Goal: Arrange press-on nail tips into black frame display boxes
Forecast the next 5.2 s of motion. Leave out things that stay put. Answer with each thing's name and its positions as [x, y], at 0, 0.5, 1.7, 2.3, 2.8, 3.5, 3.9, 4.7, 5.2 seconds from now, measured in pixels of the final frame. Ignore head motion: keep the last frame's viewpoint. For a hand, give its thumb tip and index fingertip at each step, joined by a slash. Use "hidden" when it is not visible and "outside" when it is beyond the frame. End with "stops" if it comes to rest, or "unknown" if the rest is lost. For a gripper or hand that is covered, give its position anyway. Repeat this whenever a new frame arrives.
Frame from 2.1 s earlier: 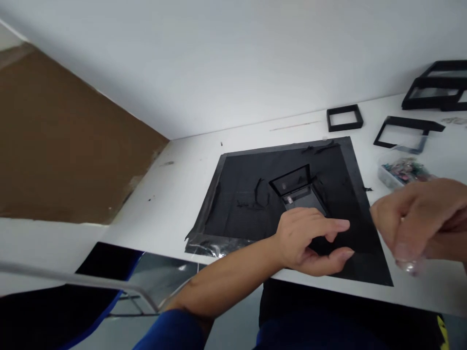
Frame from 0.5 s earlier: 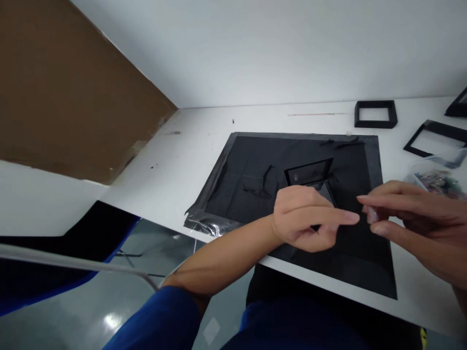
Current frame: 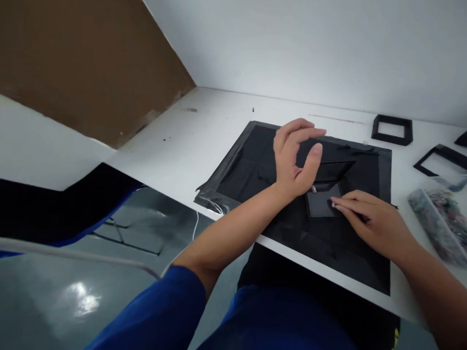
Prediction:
pale pink glitter nail tip: [333, 203] [328, 199] [320, 185] stops
left hand: [319, 148]/[325, 136] [328, 148]/[334, 143] [316, 143]/[331, 146] [312, 147]/[308, 141] [308, 146]/[306, 146] [307, 146]/[304, 141] [302, 143]/[298, 137] [310, 154]/[306, 144] [313, 154]/[309, 141]
right hand: [341, 207]/[330, 200] [334, 200]/[330, 199] [329, 190]/[323, 178] outside [416, 208]/[423, 204] [438, 211]/[433, 210] outside/[465, 212] unknown

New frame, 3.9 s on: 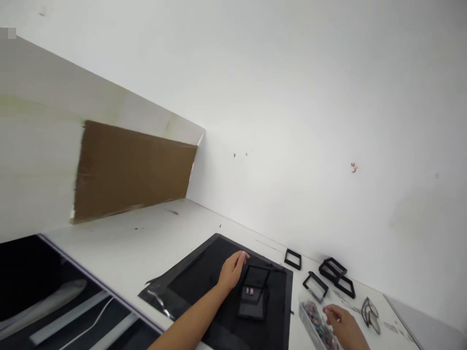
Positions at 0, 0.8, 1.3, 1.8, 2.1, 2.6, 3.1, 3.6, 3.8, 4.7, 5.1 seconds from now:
dark pink nail tip: hidden hidden hidden [282, 284] [271, 289] [261, 294] stops
left hand: [249, 258]/[247, 253] [252, 264]/[251, 258] [253, 264]/[252, 256] [249, 259]/[253, 268] [254, 259]/[257, 264] [256, 260]/[259, 273] [261, 275]/[259, 276] [257, 271]/[256, 264] [256, 271]/[255, 264] [253, 280]/[252, 273] [252, 273]/[251, 265]

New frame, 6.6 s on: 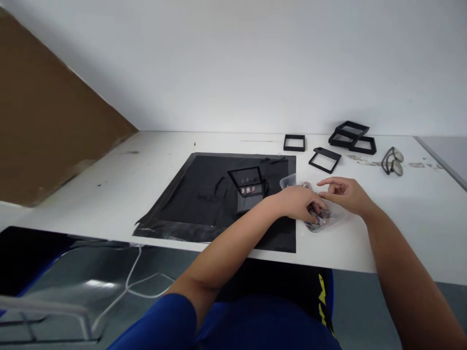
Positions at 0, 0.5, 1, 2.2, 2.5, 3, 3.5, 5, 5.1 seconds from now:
left hand: [316, 221]/[326, 215] [313, 210]/[326, 205] [315, 210]/[316, 207] [305, 205]/[308, 209] [305, 214]/[307, 213] [299, 209]/[308, 209] [300, 188]/[315, 187] [296, 191]/[299, 187] [298, 191]/[303, 185]
right hand: [320, 194]/[319, 187] [321, 196]/[319, 188] [322, 199]/[320, 196] [327, 204]/[318, 197] [326, 205]/[316, 198] [324, 201]/[315, 197] [325, 197]/[321, 195] [321, 197]/[320, 195] [320, 197]/[320, 195]

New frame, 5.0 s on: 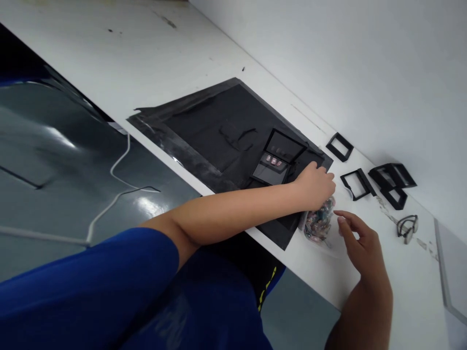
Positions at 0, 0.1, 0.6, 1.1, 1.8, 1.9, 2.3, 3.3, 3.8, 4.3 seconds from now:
clear plastic tub of nail tips: [319, 220] [319, 220] [319, 220] [319, 220] [319, 220] [319, 220] [319, 220] [344, 213] [331, 196] [331, 196]
nail tip with blue decoration: hidden hidden hidden hidden hidden hidden hidden [336, 140] [274, 145] [279, 168]
left hand: [318, 197]/[321, 194] [321, 198]/[327, 197] [325, 203]/[328, 206] [321, 203]/[325, 199] [324, 203]/[322, 201] [326, 203]/[322, 201] unknown
right hand: [340, 220]/[335, 215] [339, 220]/[334, 216] [339, 221]/[334, 215] [339, 221]/[334, 215] [338, 222]/[334, 215] [339, 222]/[334, 215] [341, 223]/[337, 215] [364, 226]/[362, 216] unknown

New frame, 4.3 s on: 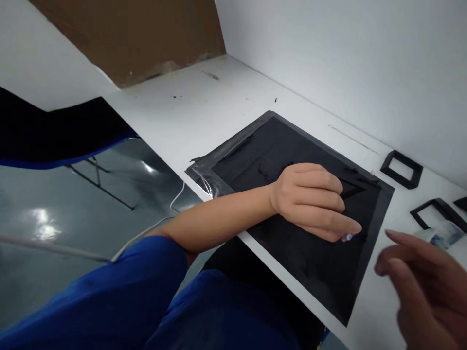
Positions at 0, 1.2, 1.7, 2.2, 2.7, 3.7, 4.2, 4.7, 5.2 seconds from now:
nail tip with blue decoration: [348, 237] [369, 255] [365, 265] [364, 266] [365, 267] [332, 208] [329, 205] stops
left hand: [358, 244]/[351, 227] [341, 259]/[348, 246] [354, 267]/[358, 245] [351, 265]/[351, 240] [358, 252]/[349, 240] [340, 186]/[310, 193] [339, 185]/[310, 191] [338, 183]/[309, 191] [344, 210]/[319, 210]

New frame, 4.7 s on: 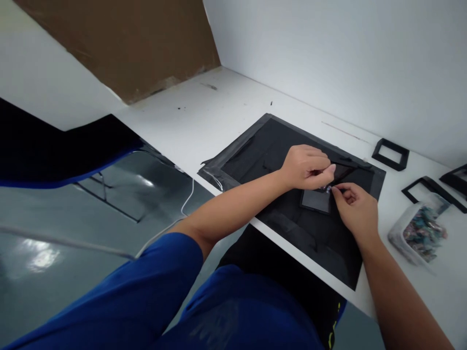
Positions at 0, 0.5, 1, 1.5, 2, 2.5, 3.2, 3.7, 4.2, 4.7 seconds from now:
long pale pink nail tip: hidden hidden hidden hidden hidden hidden hidden outside [397, 253] [387, 251]
left hand: [334, 165]/[310, 175] [341, 186]/[320, 190] [344, 197]/[323, 199] [346, 206]/[328, 208] [344, 200]/[323, 201] [342, 200]/[320, 201] [345, 201]/[323, 202] [350, 210]/[329, 209] [385, 265]/[373, 257] [376, 256]/[375, 247]
right hand: [334, 189]/[335, 191] [355, 191]/[349, 194] outside [446, 243]/[445, 239] [449, 242]/[449, 244] outside outside outside [384, 253]/[387, 244] [374, 252]/[372, 241]

